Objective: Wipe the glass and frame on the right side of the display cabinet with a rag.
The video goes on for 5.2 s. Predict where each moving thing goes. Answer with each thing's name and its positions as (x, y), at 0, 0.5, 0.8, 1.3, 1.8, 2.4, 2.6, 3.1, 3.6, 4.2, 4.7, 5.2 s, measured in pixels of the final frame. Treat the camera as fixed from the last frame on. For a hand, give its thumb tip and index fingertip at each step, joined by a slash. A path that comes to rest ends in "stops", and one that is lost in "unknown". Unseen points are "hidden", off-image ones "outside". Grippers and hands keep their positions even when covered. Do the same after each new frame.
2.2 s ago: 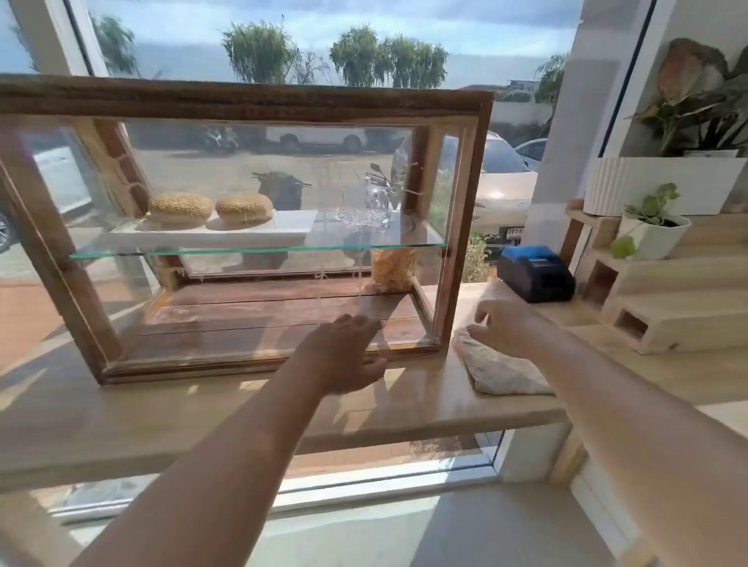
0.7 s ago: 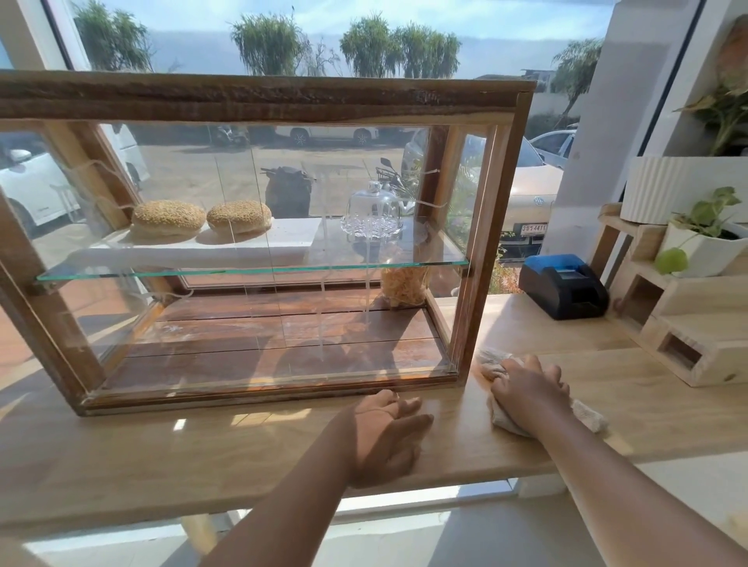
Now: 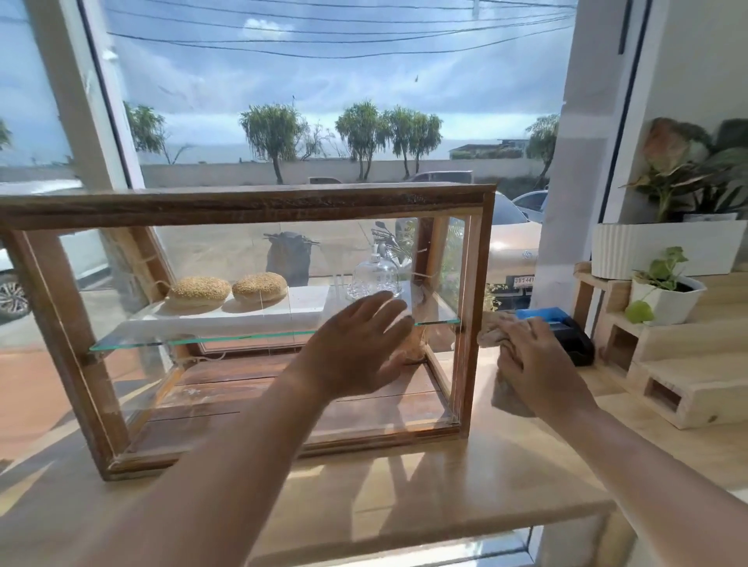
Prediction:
beige cleaning rag: (505, 357) (449, 252) (450, 260) (419, 259) (421, 266) (460, 300) (470, 254) (461, 273) (468, 241) (442, 238) (449, 238) (451, 258)
left hand: (398, 352)/(402, 322) (348, 217)/(339, 176) (343, 222)/(319, 191) (330, 223)/(318, 183) (333, 223)/(325, 181) (334, 223)/(325, 183) (335, 223)/(324, 186) (335, 222)/(324, 186) (334, 223)/(323, 184) (334, 223)/(323, 183) (336, 223)/(324, 181) (306, 224)/(301, 186)
right hand: (502, 349)/(498, 319) (439, 253)/(445, 229) (445, 260)/(458, 241) (406, 255)/(409, 237) (411, 263)/(415, 253) (444, 307)/(434, 289) (454, 249)/(453, 237) (448, 271)/(447, 256) (468, 241)/(441, 231) (441, 239)/(413, 230) (450, 249)/(421, 231) (457, 269)/(422, 246)

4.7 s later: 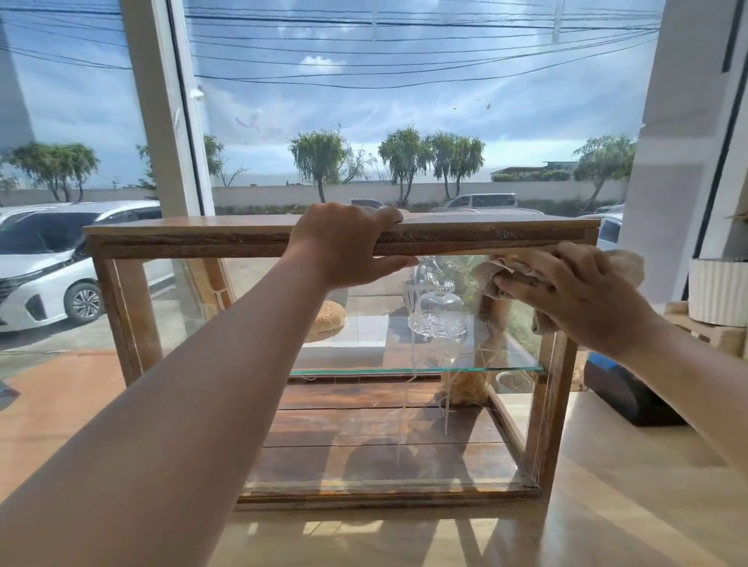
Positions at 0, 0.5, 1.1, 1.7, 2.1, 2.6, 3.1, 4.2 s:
beige cleaning rag: (547, 281) (547, 303) (480, 298) (454, 301) (475, 292) (501, 304) (502, 330) (510, 357)
left hand: (417, 260)/(402, 213) (385, 260)/(379, 219) (375, 256)/(364, 220) stops
right hand: (538, 290)/(508, 269) (545, 311)/(509, 286) (468, 294)/(437, 277) (436, 296)/(409, 279) (459, 285)/(437, 266) (486, 301)/(466, 280) (489, 332)/(466, 311) (510, 365)/(479, 349)

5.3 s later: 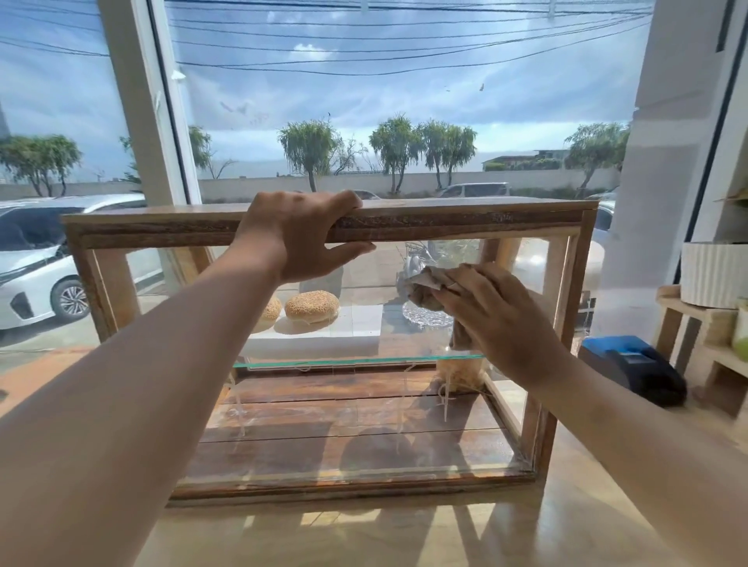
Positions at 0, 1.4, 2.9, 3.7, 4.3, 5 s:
beige cleaning rag: (458, 299) (523, 293) (486, 320) (445, 286) (421, 288) (423, 352)
right hand: (466, 302)/(445, 279) (527, 301)/(529, 279) (480, 325)/(478, 308) (449, 289)/(446, 277) (404, 276)/(405, 257) (416, 351)/(401, 336)

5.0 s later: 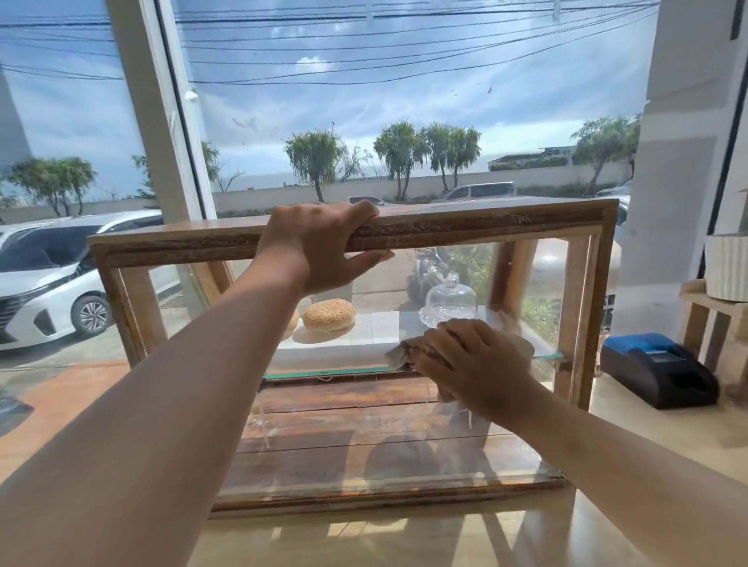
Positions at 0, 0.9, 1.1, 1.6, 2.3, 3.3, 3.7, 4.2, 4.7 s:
beige cleaning rag: (444, 358) (479, 350) (451, 309) (504, 319) (492, 345) (441, 367) (516, 334) (510, 371) (527, 321)
right hand: (437, 357)/(422, 342) (478, 350)/(462, 332) (446, 301)/(432, 280) (505, 316)/(492, 298) (493, 343)/(476, 326) (442, 377)/(421, 358) (530, 331)/(503, 320) (538, 389)/(511, 365) (530, 330)/(530, 308)

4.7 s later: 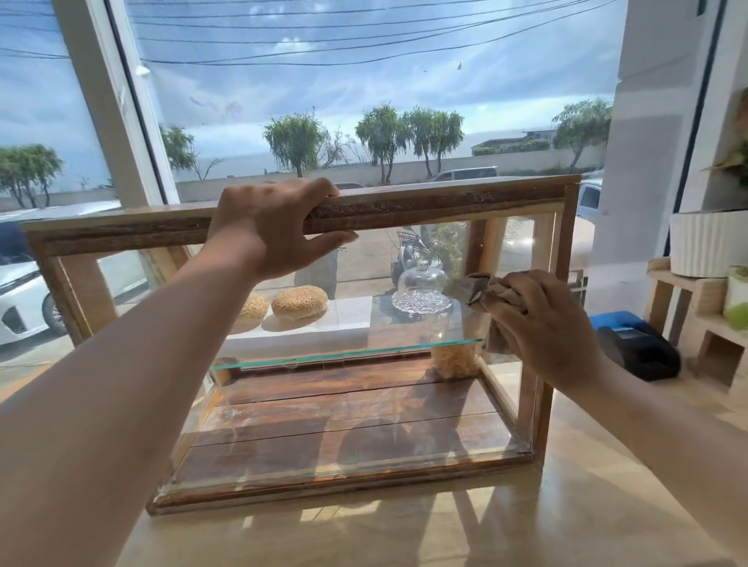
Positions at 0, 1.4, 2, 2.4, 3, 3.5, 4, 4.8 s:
beige cleaning rag: (493, 302) (405, 284) (389, 273) (409, 427) (390, 368) (436, 424) (443, 441) (439, 396)
left hand: (353, 232)/(336, 193) (332, 240)/(329, 184) stops
right hand: (497, 311)/(496, 288) (418, 291)/(401, 273) (398, 276)/(387, 261) (405, 416)/(405, 429) (390, 376)/(382, 361) (440, 424)/(421, 426) (449, 440)/(423, 445) (457, 397)/(428, 393)

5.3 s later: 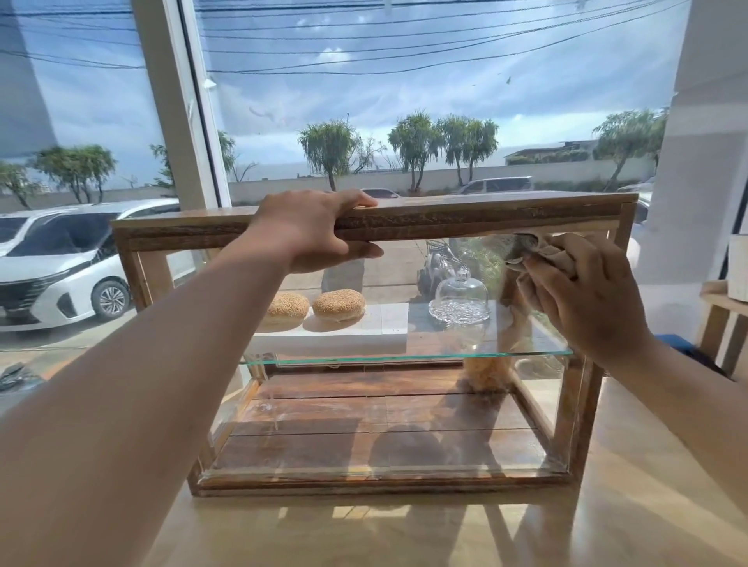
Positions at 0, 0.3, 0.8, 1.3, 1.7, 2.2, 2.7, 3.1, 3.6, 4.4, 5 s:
beige cleaning rag: (542, 262) (534, 311) (552, 292) (526, 306) (524, 300) (531, 278) (480, 432) (504, 382) (511, 374) (499, 472) (462, 476)
left hand: (385, 245)/(377, 196) (384, 246)/(376, 198) (386, 247)/(378, 197) (399, 244)/(374, 199) (401, 244)/(370, 200) (402, 246)/(372, 201) (400, 246)/(373, 199) (401, 247)/(369, 201) (399, 246)/(368, 202) (408, 242)/(374, 197) (397, 245)/(366, 201)
right hand: (528, 272)/(533, 249) (524, 335)/(528, 299) (564, 312)/(555, 276) (521, 319)/(525, 295) (530, 313)/(522, 288) (531, 304)/(533, 269) (505, 437)/(469, 424) (527, 411)/(513, 386) (529, 395)/(524, 360) (520, 472)/(507, 468) (479, 482)/(471, 482)

